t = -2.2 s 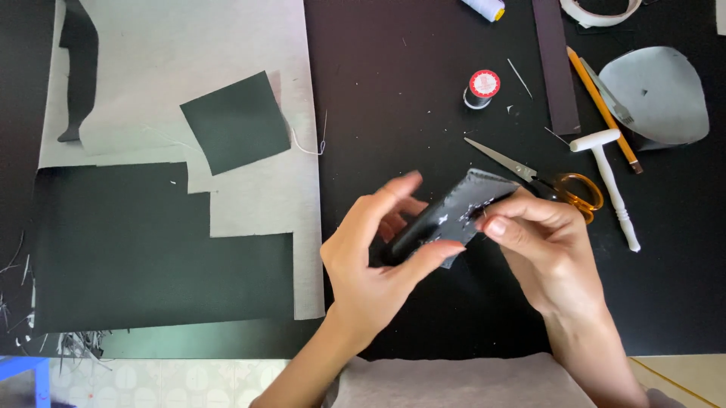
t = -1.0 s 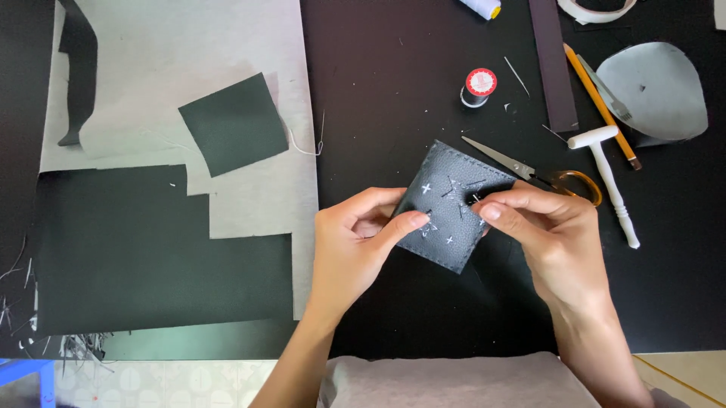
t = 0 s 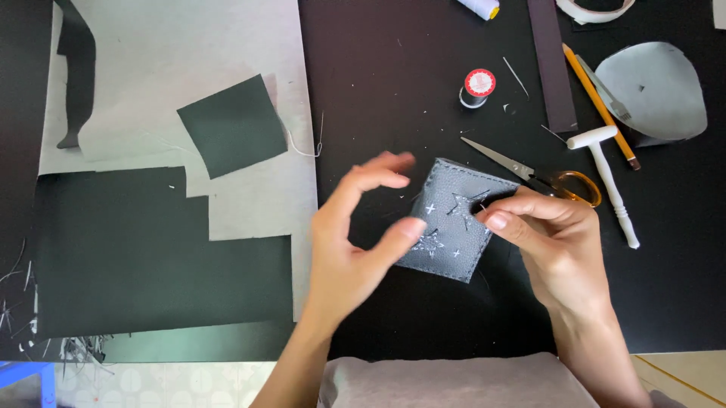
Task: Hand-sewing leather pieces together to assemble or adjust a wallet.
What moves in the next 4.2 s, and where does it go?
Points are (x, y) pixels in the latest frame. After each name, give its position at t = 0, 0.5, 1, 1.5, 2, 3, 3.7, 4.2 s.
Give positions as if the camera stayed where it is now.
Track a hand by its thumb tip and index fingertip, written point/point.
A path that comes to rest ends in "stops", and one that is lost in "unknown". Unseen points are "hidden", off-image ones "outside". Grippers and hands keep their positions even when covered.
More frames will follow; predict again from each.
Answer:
black leather wallet with stitched stars: (454, 220) (464, 222) (462, 245) (454, 239) (450, 227) (502, 233) (510, 212) outside
threaded sewing needle: (483, 207) (481, 221) (478, 237) (508, 228) (496, 235) (498, 235) (526, 157) (603, 3)
left hand: (412, 214)/(404, 187) (459, 233)/(468, 236) (447, 225)/(467, 218) (461, 228)/(455, 206) (449, 220)/(440, 203) (379, 238)/(394, 210) (489, 159)/(489, 158) (478, 8)/outside
right hand: (489, 217)/(485, 213) (501, 229)/(494, 225) (488, 239)/(487, 233) (516, 220)/(518, 223) (504, 241)/(505, 237) (519, 226)/(514, 233) (570, 130)/(559, 141) (687, 10)/outside

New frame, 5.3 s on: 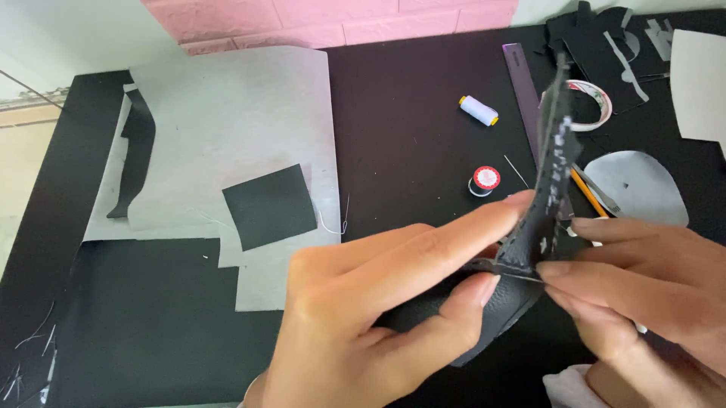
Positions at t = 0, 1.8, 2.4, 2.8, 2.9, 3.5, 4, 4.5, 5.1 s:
black leather wallet with stitched stars: (516, 244) (517, 154) (538, 155) (515, 146) (527, 138) (573, 181) (589, 208) (570, 265) (579, 259)
threaded sewing needle: (524, 278) hidden hidden (495, 198) (507, 206) (518, 206) (527, 206) (526, 202) (527, 176)
left hand: (485, 274)/(512, 208) (459, 186)/(516, 184) (496, 195)/(519, 174) (454, 187)/(483, 162) (482, 193)/(504, 162) (529, 239)/(579, 225) (526, 271)/(546, 260) (525, 211)/(524, 231) (521, 217)/(521, 222)

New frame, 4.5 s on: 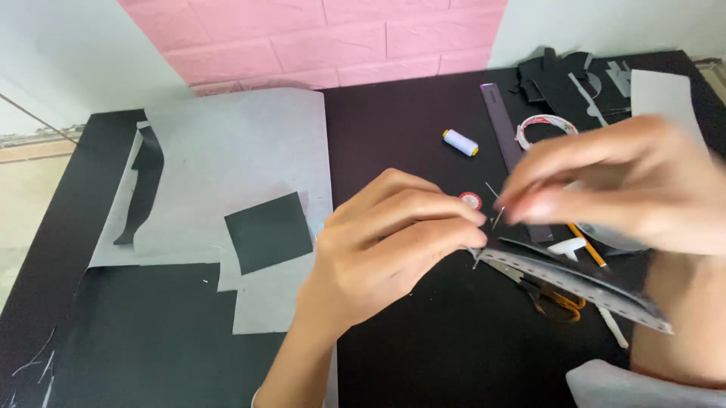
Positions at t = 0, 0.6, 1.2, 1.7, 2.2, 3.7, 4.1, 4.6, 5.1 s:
black leather wallet with stitched stars: (510, 255) (522, 253) (504, 238) (488, 251) (495, 289) (488, 268) (441, 231) (437, 228) (433, 231)
threaded sewing needle: (498, 218) (488, 192) hidden hidden hidden hidden hidden (468, 158) (466, 158)
left hand: (476, 215)/(474, 229) (478, 222)/(476, 225) (467, 232)/(464, 223) (464, 242)/(462, 232) (476, 268)/(485, 248) (453, 237)/(470, 247) (385, 188)/(431, 202) (424, 221)/(418, 184) (422, 232)/(411, 188)
right hand: (538, 197)/(520, 201) (501, 155)/(489, 171) (578, 44)/(584, 34) (698, 5)/(688, 8) outside/(718, 27) (455, 205)/(455, 218) (486, 159)/(476, 162) (477, 166)/(467, 174) (475, 166)/(464, 172)

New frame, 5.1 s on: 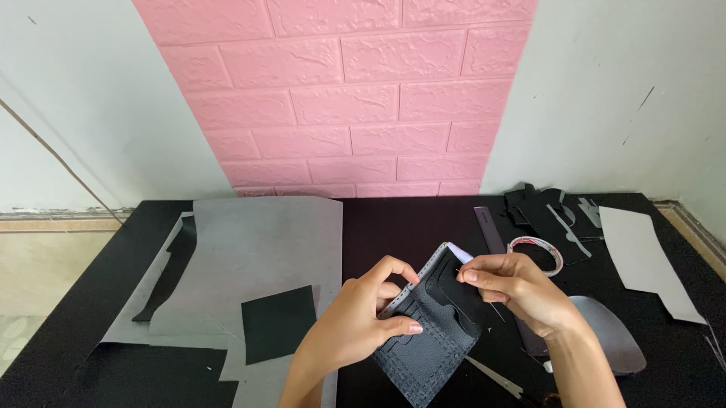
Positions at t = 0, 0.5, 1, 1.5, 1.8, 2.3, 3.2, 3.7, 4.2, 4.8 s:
black leather wallet with stitched stars: (431, 326) (427, 331) (421, 298) (435, 302) (447, 319) (466, 337) (454, 321) (454, 307) (468, 314) (457, 294)
threaded sewing needle: (458, 270) (456, 274) (462, 285) (471, 302) (480, 317) (486, 346) (491, 350) (471, 333) hidden hidden
left hand: (422, 326)/(415, 290) (422, 330)/(420, 302) (401, 299)/(417, 265) (418, 321)/(412, 258) (431, 339)/(418, 279) (440, 351)/(426, 290) (440, 337)/(440, 329) (427, 322)/(438, 323) (407, 327)/(438, 339) (417, 305)/(431, 309)
right hand: (466, 277)/(458, 280) (461, 280)/(453, 283) (544, 231)/(536, 231) (533, 301)/(525, 306) (495, 315)/(487, 318) (506, 346)/(504, 345) (519, 341)/(508, 341) (493, 330)/(487, 329) (483, 323)/(488, 321) (507, 309)/(499, 302)

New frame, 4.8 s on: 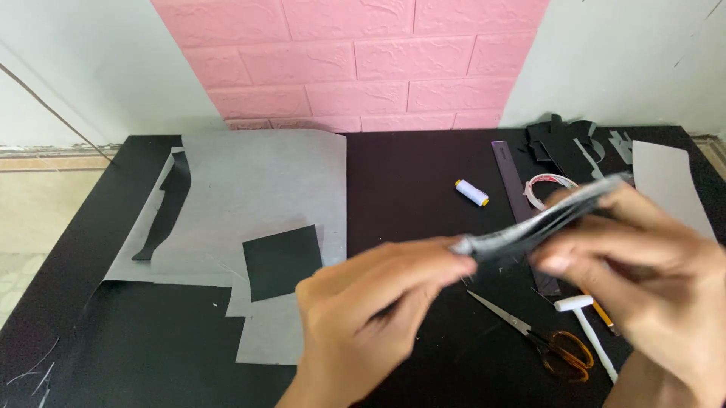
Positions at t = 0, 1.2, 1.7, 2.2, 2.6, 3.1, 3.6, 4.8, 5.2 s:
black leather wallet with stitched stars: (493, 244) (474, 243) (476, 230) (466, 228) (455, 218) (453, 219) (459, 232) (462, 242) (462, 245)
threaded sewing needle: hidden hidden hidden (501, 242) (498, 238) (491, 246) hidden (513, 233) hidden
left hand: (445, 258)/(466, 264) (415, 235)/(437, 264) (408, 224)/(438, 240) (394, 210)/(423, 236) (449, 230)/(417, 224) (442, 224)/(430, 240) (441, 220)/(427, 255) (422, 232)/(421, 267) (432, 236)/(429, 267)
right hand: (551, 260)/(540, 251) (555, 253)/(566, 268) (523, 236)/(530, 243) (507, 237)/(513, 229) (511, 232)/(511, 226) (503, 233)/(506, 231) (513, 244)/(513, 237) (543, 235)/(529, 249) (488, 257)/(485, 246)

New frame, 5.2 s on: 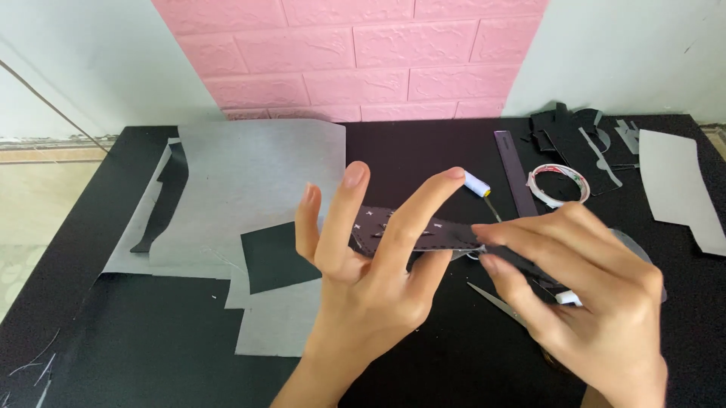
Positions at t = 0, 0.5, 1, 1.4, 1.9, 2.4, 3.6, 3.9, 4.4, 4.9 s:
black leather wallet with stitched stars: (463, 238) (463, 250) (448, 249) (437, 248) (436, 249) (432, 252) (436, 261) (438, 265) (441, 273) (433, 258)
threaded sewing needle: hidden hidden hidden (481, 218) (483, 220) (487, 224) (479, 231) (479, 231) (481, 235) (479, 228)
left hand: (431, 228)/(428, 261) (448, 238)/(459, 229) (456, 249)/(481, 218) (453, 247)/(482, 226) (456, 250)/(477, 232) (455, 264)/(481, 238) (462, 283)/(483, 267) (465, 283)/(477, 277) (443, 305)/(467, 306) (461, 257)/(472, 259)
right hand: (490, 250)/(487, 238) (478, 260)/(483, 251) (488, 247)/(489, 250) (490, 251)/(501, 263) (489, 248)/(500, 259) (495, 247)/(506, 263) (498, 255)/(489, 259) (505, 247)/(488, 251) (516, 248)/(491, 257) (502, 247)/(487, 248)

